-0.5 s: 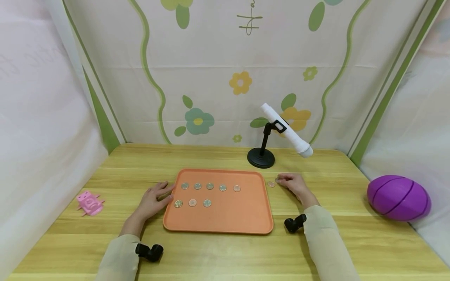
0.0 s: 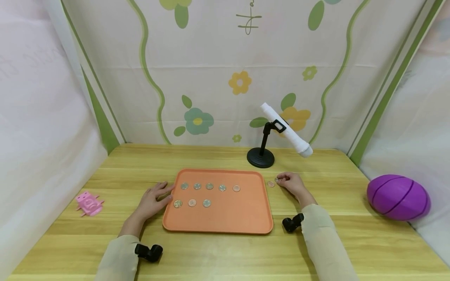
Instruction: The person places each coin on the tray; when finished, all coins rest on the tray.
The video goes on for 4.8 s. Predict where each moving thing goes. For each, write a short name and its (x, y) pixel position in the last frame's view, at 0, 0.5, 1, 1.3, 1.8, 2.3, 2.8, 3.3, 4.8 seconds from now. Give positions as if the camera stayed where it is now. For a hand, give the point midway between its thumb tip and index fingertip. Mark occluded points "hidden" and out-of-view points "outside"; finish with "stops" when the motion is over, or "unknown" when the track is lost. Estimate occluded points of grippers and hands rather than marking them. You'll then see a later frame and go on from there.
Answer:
silver coin: (278, 180) (278, 181) (280, 179) (280, 178) (274, 174) (252, 174) (228, 190) (222, 201) (222, 204)
right hand: (278, 181) (279, 181) (280, 180) (280, 178) (275, 173) (252, 174) (227, 190) (222, 201) (237, 192)

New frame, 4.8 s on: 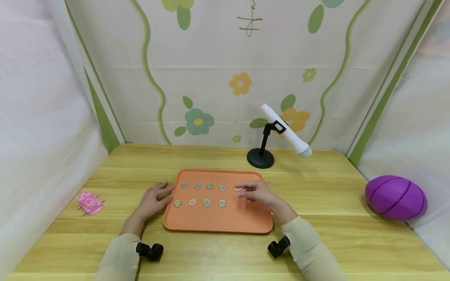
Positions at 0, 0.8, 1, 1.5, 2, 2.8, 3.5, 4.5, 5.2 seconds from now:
copper coin: (271, 184) (271, 184) (271, 184) (271, 184) (271, 184) (272, 184) (273, 183) (243, 190) (237, 202)
right hand: (238, 191) (274, 176) (275, 177) (272, 181) (270, 183) (272, 185) (272, 182) (243, 190) (237, 202)

